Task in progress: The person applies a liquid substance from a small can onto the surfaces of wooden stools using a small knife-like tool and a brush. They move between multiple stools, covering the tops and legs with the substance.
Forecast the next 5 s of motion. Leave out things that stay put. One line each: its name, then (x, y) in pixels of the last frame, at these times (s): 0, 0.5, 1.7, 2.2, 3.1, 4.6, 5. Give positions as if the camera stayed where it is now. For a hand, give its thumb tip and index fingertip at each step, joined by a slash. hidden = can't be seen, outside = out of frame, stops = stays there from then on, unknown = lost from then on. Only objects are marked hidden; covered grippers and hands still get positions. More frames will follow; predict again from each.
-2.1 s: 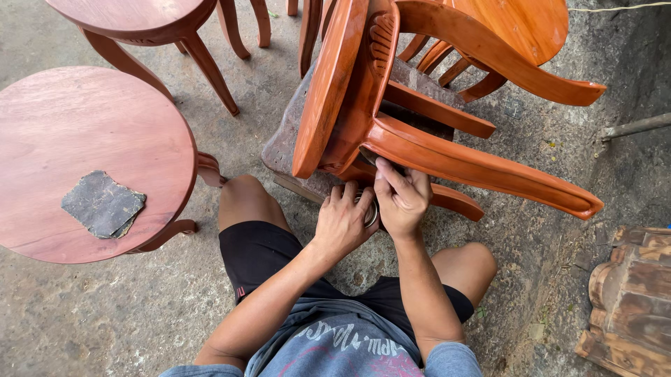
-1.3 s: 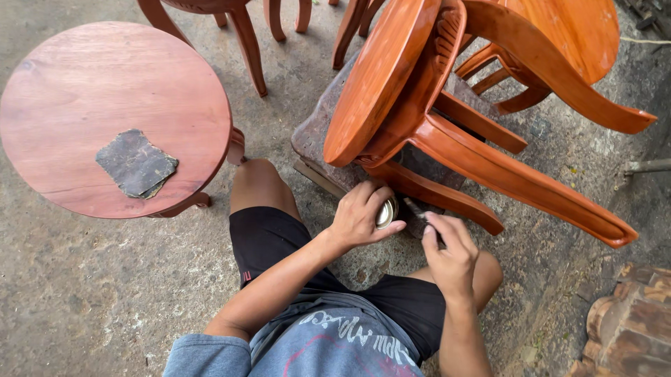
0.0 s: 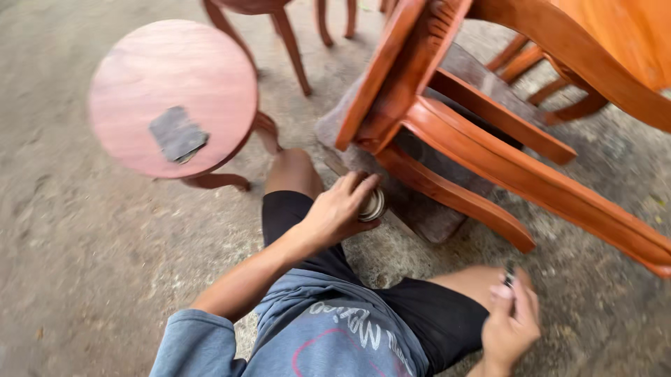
glossy orange wooden stool with carved apron: (451, 89) (451, 89) (473, 60) (479, 78) (484, 88) (474, 104) (474, 104)
small yellow metal can: (369, 200) (203, 97) (201, 95) (201, 95) (201, 95) (389, 186) (412, 219)
round metal can lid: (371, 205) (185, 90) (181, 81) (181, 81) (181, 81) (388, 190) (394, 210)
small metal knife blade: (508, 280) (564, 286) (541, 278) (619, 292) (667, 273) (418, 235) (425, 236)
left hand: (377, 227)/(379, 173) (218, 109)/(173, 70) (359, 65)/(352, 40) (384, 7)/(371, 3) outside (397, 201)/(397, 170) (410, 239)/(399, 195)
right hand: (507, 287)/(512, 277) (556, 267)/(573, 261) (536, 263)/(541, 245) (598, 270)/(588, 259) outside/(655, 253) (399, 235)/(415, 215) (391, 241)/(414, 210)

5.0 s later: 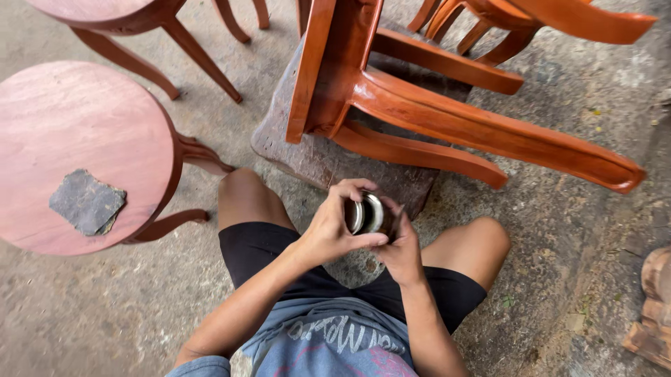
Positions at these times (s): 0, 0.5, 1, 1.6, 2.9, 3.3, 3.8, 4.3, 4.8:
small yellow metal can: (377, 215) (377, 193) (392, 185) (395, 190) (288, 153) stops
round metal can lid: (355, 216) (357, 203) (377, 197) (380, 201) (283, 148) (285, 148) (284, 145) (280, 142) (279, 140)
small metal knife blade: (396, 225) (419, 207) (414, 198) (409, 196) (312, 149) (312, 150) (309, 148) (303, 149) (303, 146)
left hand: (381, 237)/(356, 196) (380, 217)/(366, 168) (388, 205)/(388, 169) (388, 207)/(394, 172) (295, 150)/(280, 133) (297, 149)/(281, 133) (297, 155)/(281, 132) (289, 149)/(280, 130) (290, 148)/(280, 129)
right hand: (363, 241)/(378, 200) (394, 222)/(414, 190) (417, 212)/(415, 194) (419, 207)/(416, 189) (314, 174)/(315, 159) (310, 174)/(312, 156) (307, 173)/(310, 153) (295, 174)/(302, 153) (296, 171)/(303, 150)

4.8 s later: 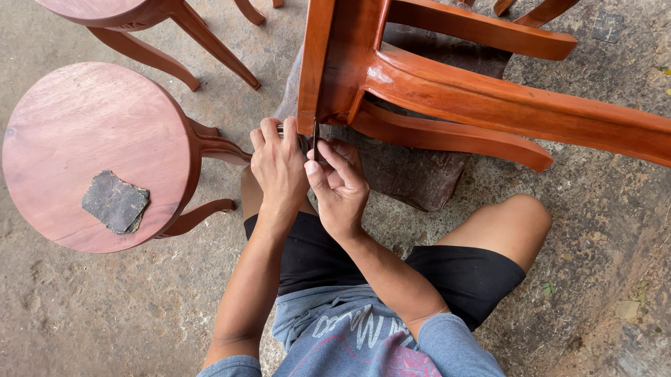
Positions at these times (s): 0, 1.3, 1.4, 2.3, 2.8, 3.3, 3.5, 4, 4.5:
small metal knife blade: (316, 141) (337, 145) (336, 141) (336, 132) (332, 129) (331, 143) (326, 139) (319, 142) (350, 142)
right hand: (310, 168)/(316, 146) (346, 160)/(343, 148) (350, 158)/(344, 144) (351, 149)/(336, 135) (352, 152)/(336, 135) (320, 178)/(327, 153) (315, 174)/(323, 148) (307, 172)/(317, 147) (347, 166)/(350, 145)

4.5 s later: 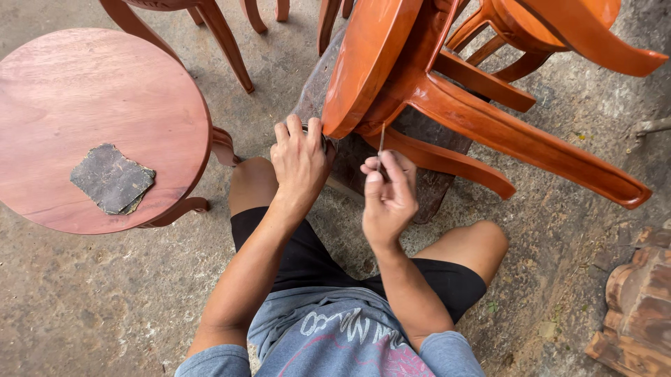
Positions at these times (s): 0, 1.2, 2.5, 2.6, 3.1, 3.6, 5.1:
small yellow metal can: (326, 145) (398, 180) (428, 193) (425, 193) (404, 178) (407, 169) (406, 173)
round metal can lid: (315, 135) (369, 192) (411, 212) (408, 211) (380, 189) (407, 172) (405, 176)
small metal knife blade: (381, 149) (446, 222) (458, 203) (457, 205) (480, 207) (483, 196) (482, 189)
left hand: (326, 144)/(314, 132) (402, 214)/(380, 176) (420, 211)/(428, 195) (418, 212)/(425, 196) (405, 207)/(393, 172) (426, 180)/(418, 165) (419, 177)/(415, 166)
right hand: (372, 170)/(381, 151) (448, 237)/(457, 224) (467, 221)/(465, 201) (463, 218)/(465, 205) (480, 220)/(488, 210) (480, 209)/(490, 196) (475, 205)/(487, 192)

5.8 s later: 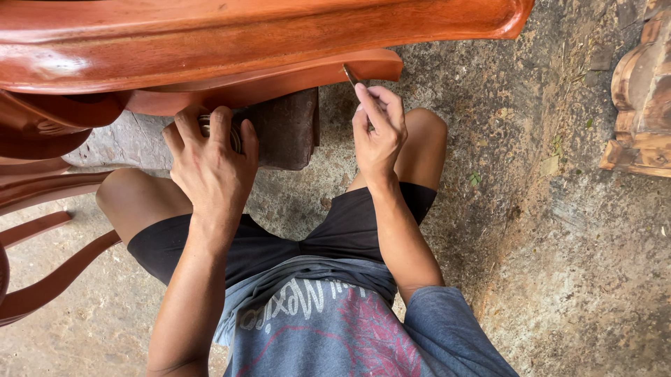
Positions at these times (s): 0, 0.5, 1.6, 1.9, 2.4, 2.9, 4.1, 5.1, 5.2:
small yellow metal can: (223, 130) (224, 126) (224, 130) (224, 129) (223, 128) (207, 128) hidden hidden hidden
round metal can lid: (223, 134) (224, 131) (224, 134) (224, 133) (223, 132) (208, 131) hidden hidden hidden
small metal knife blade: (352, 80) (353, 82) (362, 82) (363, 82) (367, 78) (355, 109) (73, 162) outside outside
left hand: (244, 124)/(227, 115) (246, 123)/(228, 116) (244, 124)/(225, 115) (245, 124)/(226, 114) (245, 123)/(227, 111) (245, 126)/(224, 115) (189, 144)/(171, 129) (180, 145)/(162, 115) (183, 146)/(168, 120)
right hand: (362, 109)/(360, 86) (362, 110)/(359, 88) (368, 111)/(367, 86) (370, 112)/(369, 87) (375, 105)/(374, 80) (357, 122)/(358, 104) (118, 178)/(64, 165) (61, 155)/outside (53, 153)/outside

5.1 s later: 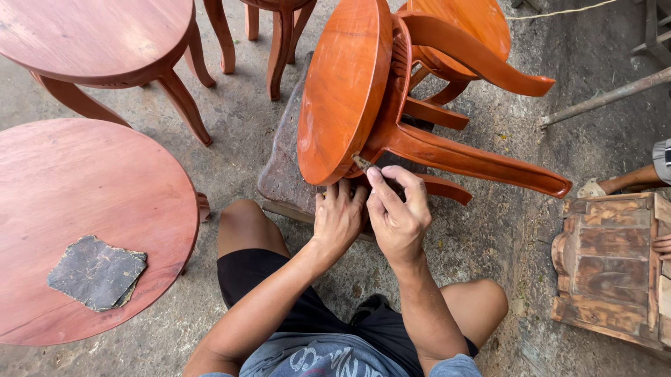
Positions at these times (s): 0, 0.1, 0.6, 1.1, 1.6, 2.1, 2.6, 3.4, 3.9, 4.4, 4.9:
small metal knife blade: (365, 165) (370, 162) (366, 161) (371, 154) (373, 152) (353, 169) (403, 233) (405, 232) (422, 233) (416, 246) (501, 320)
left hand: (360, 203)/(359, 183) (361, 204)/(359, 187) (362, 203)/(359, 188) (361, 202)/(358, 186) (362, 204)/(357, 189) (359, 201)/(357, 182) (363, 202)/(357, 189) (366, 208)/(360, 189) (365, 210)/(351, 189) (353, 218)/(344, 193) (335, 234)/(322, 217)
right hand: (379, 187)/(374, 167) (381, 184)/(377, 164) (380, 182)/(376, 165) (377, 174)/(375, 157) (382, 177)/(378, 157) (377, 187)/(369, 168) (407, 246)/(406, 231) (409, 244)/(408, 231) (421, 241)/(422, 231) (420, 254)/(416, 244) (515, 337)/(499, 319)

